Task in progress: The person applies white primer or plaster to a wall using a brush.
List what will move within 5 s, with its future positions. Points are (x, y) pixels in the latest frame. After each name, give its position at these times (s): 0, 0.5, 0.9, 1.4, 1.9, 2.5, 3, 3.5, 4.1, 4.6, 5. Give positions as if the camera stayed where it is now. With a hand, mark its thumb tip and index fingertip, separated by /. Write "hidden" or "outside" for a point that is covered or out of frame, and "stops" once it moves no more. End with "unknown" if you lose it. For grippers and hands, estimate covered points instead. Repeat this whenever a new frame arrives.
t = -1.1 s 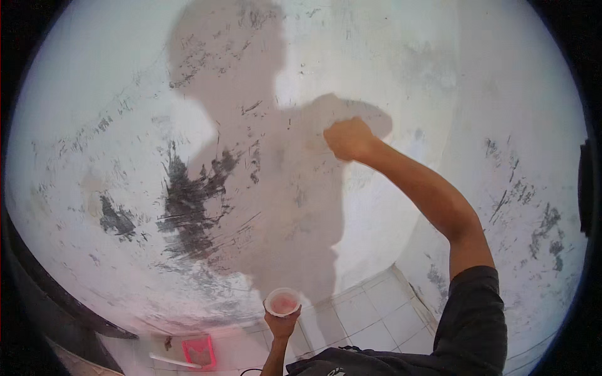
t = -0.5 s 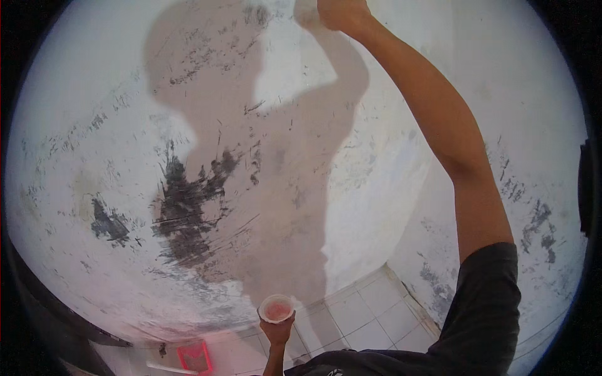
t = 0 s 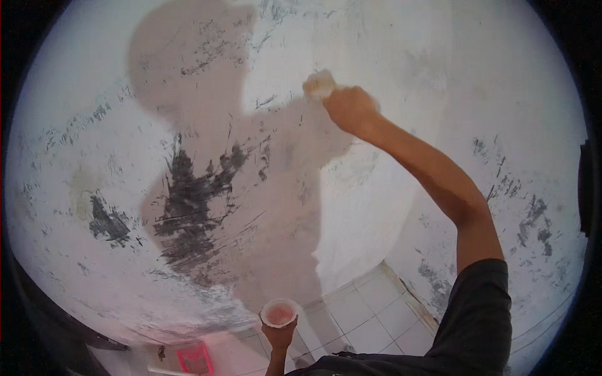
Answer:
paintbrush with pale bristles: (324, 92) (327, 96) (333, 5) (325, 129) (326, 10) (322, 130) (335, 17) (320, 143) (323, 168) (325, 188) (374, 319)
small plastic cup of primer: (278, 314) (272, 319) (269, 320) (269, 324) (274, 321) (265, 319) (271, 318) (271, 319) (279, 326) (285, 342) (334, 366)
left hand: (297, 316)/(276, 309) (291, 323)/(269, 313) (288, 323)/(266, 314) (289, 328)/(265, 318) (292, 326)/(270, 316) (284, 322)/(261, 313) (289, 322)/(267, 312) (289, 325)/(267, 314) (297, 330)/(275, 321) (307, 341)/(283, 335) (353, 365)/(328, 360)
right hand: (337, 108)/(337, 110) (345, 96)/(342, 92) (343, 2)/(343, 4) (346, 123)/(346, 125) (343, 23)/(344, 24) (347, 124)/(344, 123) (346, 13)/(346, 13) (344, 136)/(342, 137) (331, 11)/(334, 15) (343, 188)/(347, 188) (390, 320)/(387, 328)

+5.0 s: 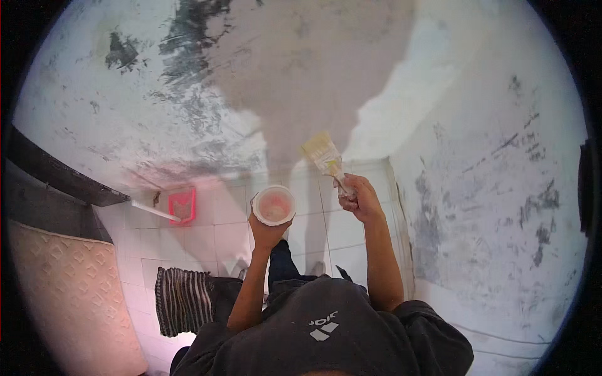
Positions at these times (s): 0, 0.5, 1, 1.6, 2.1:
paintbrush with pale bristles: (331, 165) (365, 166) outside outside outside
small plastic cup of primer: (274, 206) (289, 224) (255, 175) (243, 141) (254, 143)
left hand: (293, 215)/(271, 195) (308, 232)/(290, 215) (276, 183)/(256, 170) (259, 150)/(242, 137) (271, 153)/(255, 139)
right hand: (348, 177)/(341, 185) (378, 185)/(367, 186) outside outside outside

